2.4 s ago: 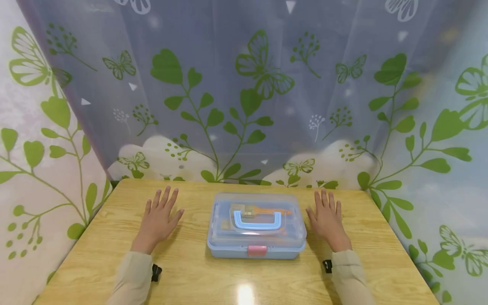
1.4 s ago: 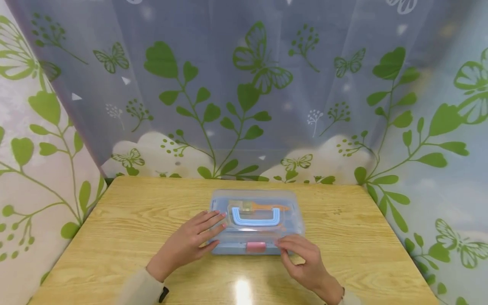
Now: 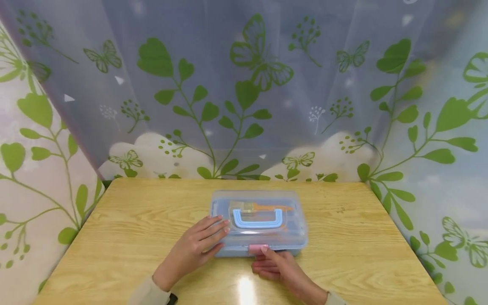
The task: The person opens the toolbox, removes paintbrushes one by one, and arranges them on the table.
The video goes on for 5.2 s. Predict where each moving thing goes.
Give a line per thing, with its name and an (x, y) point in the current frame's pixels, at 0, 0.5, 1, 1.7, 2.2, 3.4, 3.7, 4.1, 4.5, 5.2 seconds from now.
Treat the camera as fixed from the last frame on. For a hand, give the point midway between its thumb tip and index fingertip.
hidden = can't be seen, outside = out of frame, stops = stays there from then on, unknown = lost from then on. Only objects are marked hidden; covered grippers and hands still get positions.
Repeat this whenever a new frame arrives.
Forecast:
right hand: (258, 246) (257, 245) (257, 244) (258, 247) (258, 247) (257, 252) (259, 254) (259, 256) (261, 249) (263, 256)

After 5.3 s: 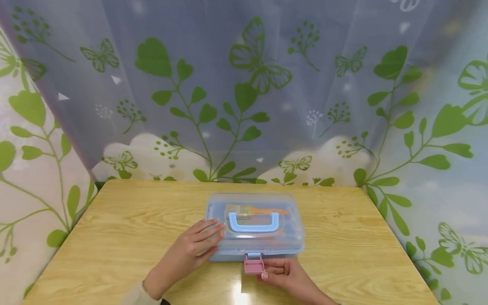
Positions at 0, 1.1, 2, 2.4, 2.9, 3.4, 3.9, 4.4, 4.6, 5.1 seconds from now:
left hand: (223, 238) (224, 238) (224, 238) (224, 238) (225, 237) (224, 236) (223, 230) (221, 216) stops
right hand: (260, 262) (280, 253) (289, 238) (289, 236) (292, 235) (294, 233) (296, 232) (298, 227) stops

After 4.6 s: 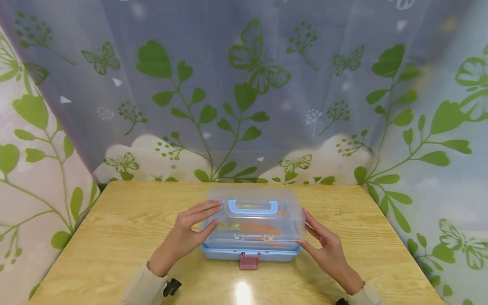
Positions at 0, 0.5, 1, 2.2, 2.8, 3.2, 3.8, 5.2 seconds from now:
left hand: (222, 213) (221, 214) (213, 216) (198, 260) (203, 259) stops
right hand: (300, 225) (299, 222) (299, 219) (298, 206) (298, 198) (300, 196) (301, 190) (299, 174)

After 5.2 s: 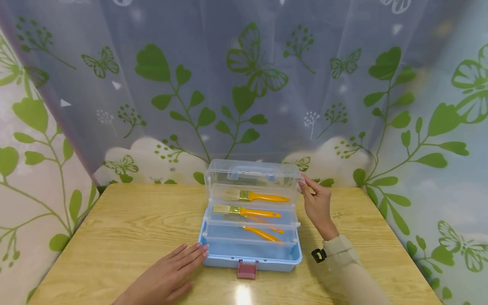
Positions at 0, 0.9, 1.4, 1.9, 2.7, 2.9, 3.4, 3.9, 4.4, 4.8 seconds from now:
left hand: (203, 263) (205, 264) (205, 264) (205, 264) (206, 270) (207, 273) stops
right hand: (297, 176) (294, 181) (293, 180) (293, 180) (288, 185) (288, 186) (287, 189) (285, 193) stops

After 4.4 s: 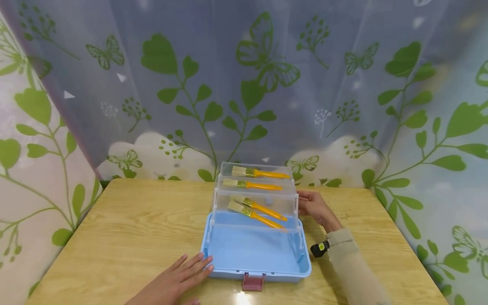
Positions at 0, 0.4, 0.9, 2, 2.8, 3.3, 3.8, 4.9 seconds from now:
right hand: (291, 192) (290, 192) (296, 193) (267, 208) (262, 215) (263, 215) (263, 216) (265, 212)

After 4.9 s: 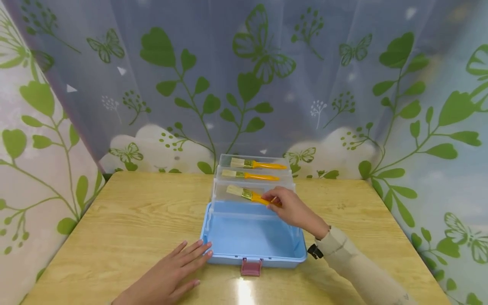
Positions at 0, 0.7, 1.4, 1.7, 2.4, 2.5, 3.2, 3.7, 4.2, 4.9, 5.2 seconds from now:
orange-handled paintbrush: (255, 197) (260, 196) (265, 197) (267, 198) (274, 198) (276, 198) (292, 204) (305, 204) (312, 206) (312, 208) (314, 210)
right hand: (263, 202) (269, 202) (273, 202) (275, 203) (282, 205) (282, 204) (296, 209) (307, 210) (313, 212) (313, 215) (315, 217)

